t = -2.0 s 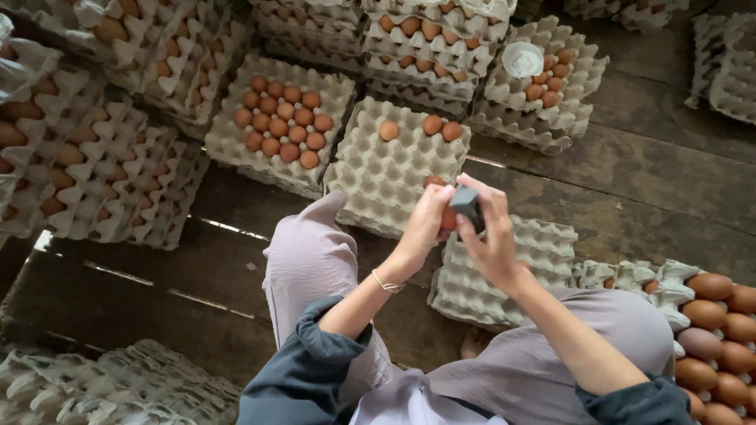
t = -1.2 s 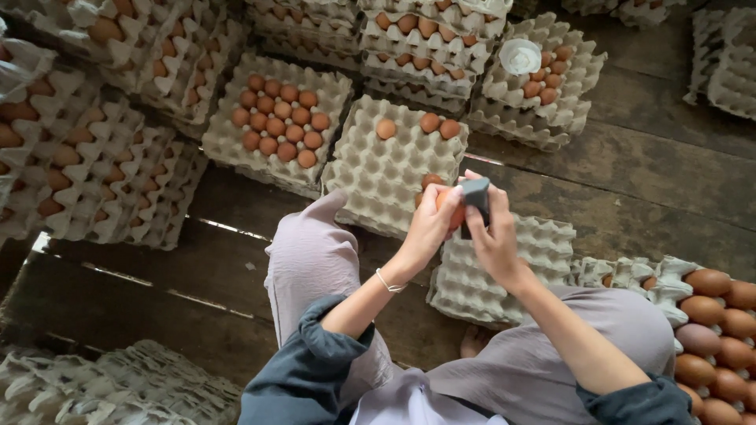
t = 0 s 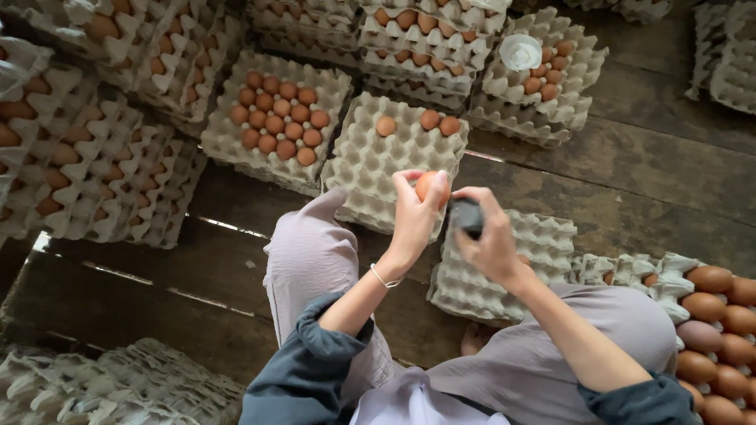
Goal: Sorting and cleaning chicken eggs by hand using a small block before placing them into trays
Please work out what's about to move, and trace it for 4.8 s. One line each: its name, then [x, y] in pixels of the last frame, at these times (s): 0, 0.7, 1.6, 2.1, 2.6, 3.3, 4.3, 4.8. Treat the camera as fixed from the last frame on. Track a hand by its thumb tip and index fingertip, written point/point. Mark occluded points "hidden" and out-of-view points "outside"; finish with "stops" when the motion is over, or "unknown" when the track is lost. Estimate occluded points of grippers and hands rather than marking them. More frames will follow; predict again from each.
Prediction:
dark gray sanding block: [467, 217] [508, 213] [569, 219] [507, 268] [485, 276] [504, 276] [452, 158] [425, 172]
brown egg: [431, 188] [474, 207] [556, 198] hidden hidden [491, 274] stops
left hand: [444, 174]/[425, 173] [469, 176]/[474, 179] [485, 179]/[487, 176] [466, 178]/[470, 173] [429, 165]/[433, 160] [423, 163]/[426, 157] [330, 167]/[332, 165] [358, 168]/[357, 166]
right hand: [458, 223]/[453, 195] [471, 226]/[471, 184] [550, 193]/[558, 197] [488, 270]/[509, 259] [483, 283]/[493, 271] [491, 277]/[503, 273] [438, 166]/[442, 163] [416, 182]/[429, 173]

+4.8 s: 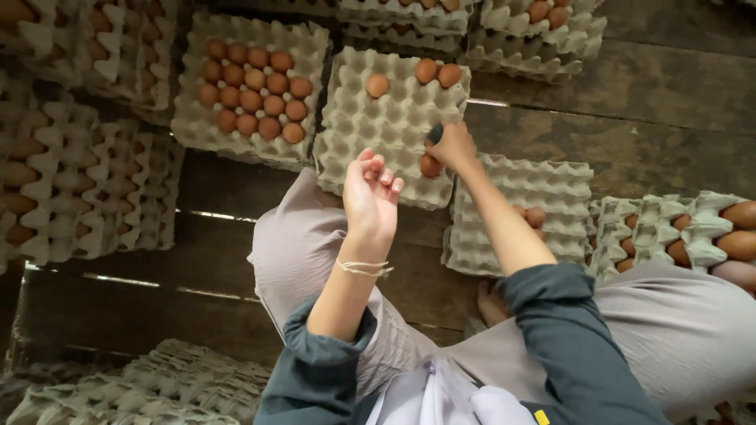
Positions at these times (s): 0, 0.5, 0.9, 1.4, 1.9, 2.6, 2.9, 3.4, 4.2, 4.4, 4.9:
dark gray sanding block: [435, 135] [501, 118] [545, 136] [531, 124] [509, 160] [486, 171] [493, 161] [463, 138] [471, 94] [462, 87] [450, 78]
brown egg: [431, 145] [472, 124] [515, 163] [518, 157] [504, 175] [486, 199] [441, 177] [420, 176] [406, 186] stops
left hand: [368, 156]/[365, 152] [421, 143]/[425, 143] [475, 134]/[487, 141] [487, 135]/[506, 137] [484, 140]/[500, 162] [476, 172]/[470, 185] [438, 162]/[432, 166] [401, 163]/[422, 152] [415, 194]/[404, 184] [412, 191]/[409, 186] [422, 199]/[414, 182]
right hand: [427, 149]/[440, 135] [468, 127]/[467, 113] [513, 152]/[510, 133] [528, 139]/[537, 108] [495, 165]/[499, 140] [484, 171]/[476, 161] [492, 147]/[491, 138] [452, 147]/[447, 121] [463, 105]/[465, 91] [458, 98]/[461, 79] [453, 94]/[457, 69]

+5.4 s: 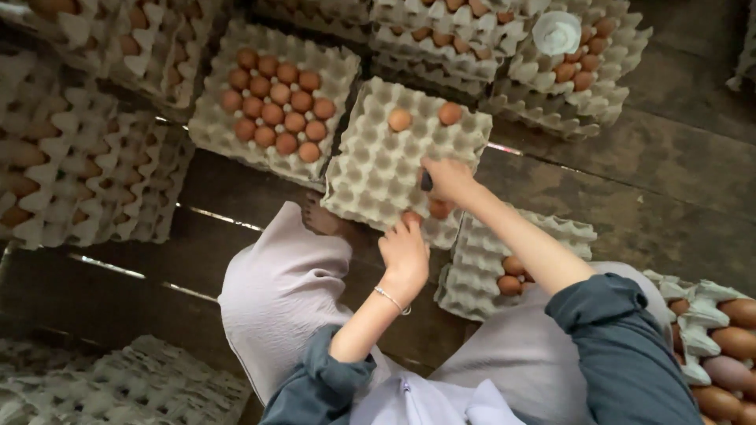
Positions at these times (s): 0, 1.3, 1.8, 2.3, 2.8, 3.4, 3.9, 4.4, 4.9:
dark gray sanding block: [426, 181] [452, 130] [501, 205] [531, 228] [537, 220] [545, 213] [560, 202] [532, 231] [528, 206]
brown egg: [449, 113] [434, 134] [453, 196] [491, 212] [509, 224] [520, 223] [543, 231] [519, 207] [503, 220]
left hand: [427, 246]/[409, 231] [445, 247]/[426, 229] [428, 170]/[446, 172] [476, 182]/[490, 196] [501, 187]/[499, 196] [513, 191]/[514, 198] [553, 207]/[541, 216] [512, 189]/[529, 205] [497, 183]/[494, 196]
right hand: [430, 191]/[428, 171] [435, 148]/[436, 126] [464, 221]/[460, 180] [519, 242]/[542, 221] [531, 222]/[536, 205] [541, 215]/[544, 200] [555, 204]/[551, 191] [518, 227]/[525, 211] [516, 213]/[524, 190]

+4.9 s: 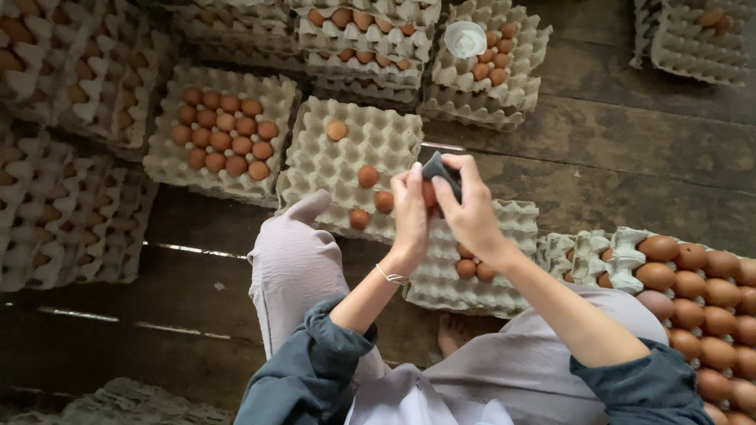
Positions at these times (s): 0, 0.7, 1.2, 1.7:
dark gray sanding block: [442, 174] [404, 175] [362, 205] [364, 176]
brown egg: [429, 192] [405, 207] [355, 187] [361, 200]
left hand: [416, 161]/[420, 174] [392, 178]/[408, 186] [344, 176]/[361, 185] [338, 183]/[356, 189]
right hand: [433, 181]/[437, 161] [398, 179]/[393, 163] [358, 208]/[349, 194] [363, 185]/[358, 170]

